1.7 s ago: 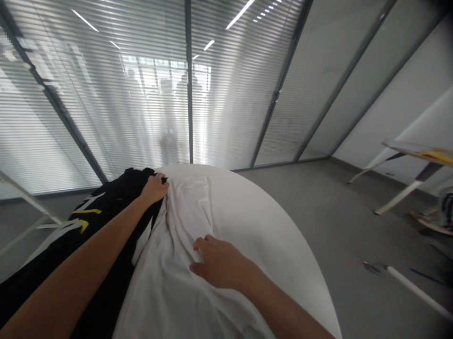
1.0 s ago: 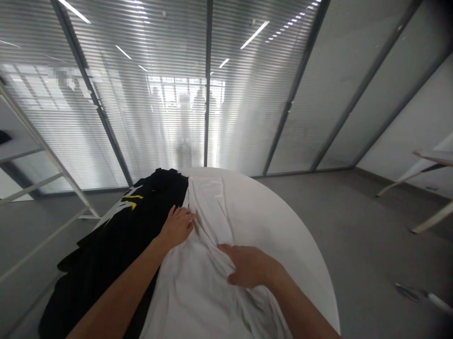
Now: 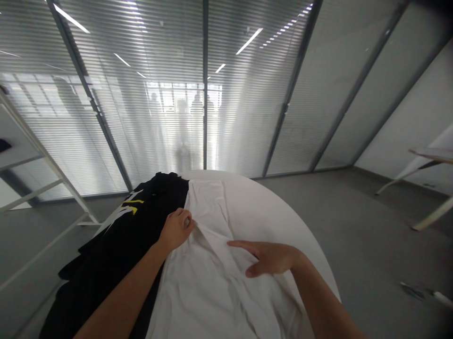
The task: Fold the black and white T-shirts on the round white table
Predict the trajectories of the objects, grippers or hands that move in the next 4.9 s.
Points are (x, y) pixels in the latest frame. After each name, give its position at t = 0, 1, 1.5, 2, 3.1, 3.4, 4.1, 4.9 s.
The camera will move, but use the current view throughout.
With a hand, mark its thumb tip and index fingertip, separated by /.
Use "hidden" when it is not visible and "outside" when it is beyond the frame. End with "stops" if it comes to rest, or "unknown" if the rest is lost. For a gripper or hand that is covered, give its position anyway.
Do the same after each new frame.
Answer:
white T-shirt: (209, 271) (207, 268) (211, 288) (210, 301) (198, 328) (197, 309) (198, 280) (222, 269)
left hand: (191, 221)/(191, 222) (201, 306)/(212, 303) outside outside outside outside (187, 227)/(185, 223) unknown
right hand: (251, 278)/(229, 243) outside/(216, 283) outside outside outside (237, 313)/(237, 318) (230, 245)/(224, 238) (243, 220)/(243, 219)

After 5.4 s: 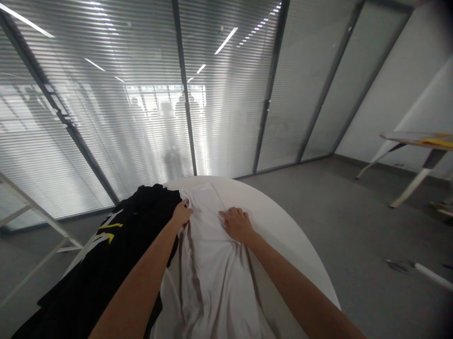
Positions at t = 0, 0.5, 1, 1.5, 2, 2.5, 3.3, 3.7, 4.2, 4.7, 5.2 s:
white T-shirt: (216, 271) (216, 251) (215, 248) (216, 248) (215, 242) (212, 236) (211, 239) (211, 239) (212, 244) (212, 246) (212, 252)
left hand: (193, 209)/(190, 202) (200, 201)/(192, 197) (196, 198)/(196, 197) (197, 200)/(198, 197) (196, 193)/(194, 189) (193, 188)/(191, 182) (194, 196)/(196, 186) (193, 195)/(192, 190) (195, 208)/(192, 207) (189, 209)/(195, 208) (197, 206)/(193, 207)
right hand: (227, 220)/(222, 212) (228, 198)/(230, 196) (223, 194)/(224, 196) (222, 190)/(221, 189) (223, 181)/(224, 179) (225, 177)/(226, 174) (232, 187)/(233, 185) (231, 190)/(235, 192) (231, 199)/(233, 200) (231, 204)/(230, 206) (222, 203)/(224, 205)

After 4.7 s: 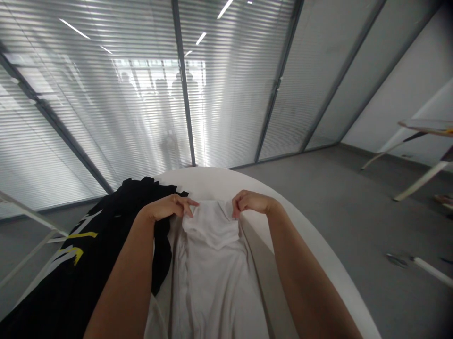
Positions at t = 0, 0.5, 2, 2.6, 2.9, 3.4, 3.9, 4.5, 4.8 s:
white T-shirt: (214, 268) (213, 269) (220, 313) (222, 303) (222, 325) (223, 335) outside outside outside
left hand: (183, 216)/(191, 214) (194, 209)/(189, 208) (194, 298)/(196, 278) outside/(197, 299) outside outside outside outside outside
right hand: (238, 209)/(237, 212) (225, 205)/(228, 207) (240, 264)/(240, 261) (243, 283)/(238, 258) outside outside outside outside outside

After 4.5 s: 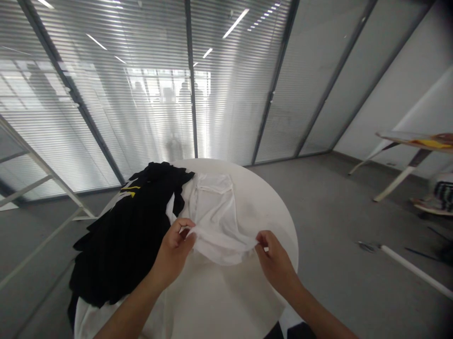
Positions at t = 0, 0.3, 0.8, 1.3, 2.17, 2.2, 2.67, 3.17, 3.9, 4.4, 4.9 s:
white T-shirt: (216, 219) (217, 217) (218, 213) (222, 231) (219, 230) (219, 230) (217, 231) (219, 239) (217, 235) stops
left hand: (197, 233)/(192, 228) (210, 224)/(206, 222) (206, 222)/(202, 221) (202, 274)/(216, 250) (205, 274)/(214, 274) (204, 272)/(212, 271) (184, 278)/(193, 272) (180, 288)/(190, 292) (197, 181)/(195, 182) (204, 188)/(198, 183) (201, 182)/(194, 178)
right hand: (258, 245)/(257, 242) (234, 262)/(240, 233) (263, 251)/(253, 235) (261, 254)/(256, 243) (268, 269)/(253, 257) (268, 269)/(254, 259) (259, 280)/(247, 283) (273, 292)/(253, 291) (229, 180)/(230, 179) (227, 187)/(229, 177) (224, 184)/(226, 178)

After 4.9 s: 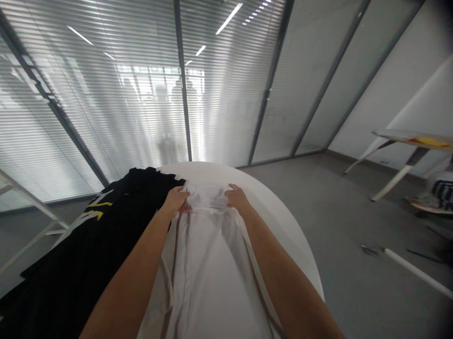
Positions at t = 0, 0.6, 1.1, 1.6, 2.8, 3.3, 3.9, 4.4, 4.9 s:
left hand: (192, 193)/(184, 187) (195, 200)/(186, 190) (197, 196)/(194, 188) (195, 194)/(194, 188) (187, 198)/(190, 187) (182, 209)/(189, 208) (190, 190)/(194, 190) (198, 206)/(193, 209) (198, 197)/(192, 205)
right hand: (221, 195)/(223, 187) (223, 193)/(224, 186) (224, 195)/(227, 185) (223, 195)/(225, 188) (231, 189)/(231, 185) (234, 205)/(229, 203) (221, 193)/(219, 194) (212, 205)/(216, 203) (215, 196)/(217, 199)

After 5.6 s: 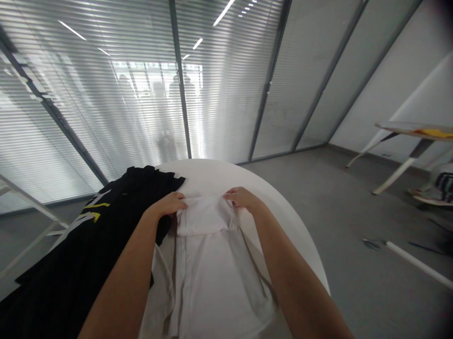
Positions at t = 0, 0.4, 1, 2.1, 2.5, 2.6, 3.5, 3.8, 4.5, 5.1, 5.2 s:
white T-shirt: (214, 260) (214, 255) (209, 231) (209, 223) (209, 229) (208, 229) (209, 240) (209, 240) (206, 228) (205, 220) (212, 219)
left hand: (188, 208)/(187, 207) (191, 200)/(190, 196) (189, 185)/(186, 178) (179, 206)/(179, 203) (189, 199)/(191, 199) (193, 197)/(194, 198) (194, 223)/(196, 221) (196, 221)/(198, 218) (192, 211)/(194, 208) (190, 200)/(192, 197) (192, 198)/(195, 195)
right hand: (221, 198)/(225, 198) (221, 197)/(225, 194) (225, 181)/(228, 180) (234, 199)/(231, 194) (242, 216)/(235, 216) (243, 218)/(235, 217) (233, 217)/(232, 214) (220, 207)/(217, 204) (231, 211)/(226, 207) (228, 208)/(222, 207) (233, 205)/(228, 204)

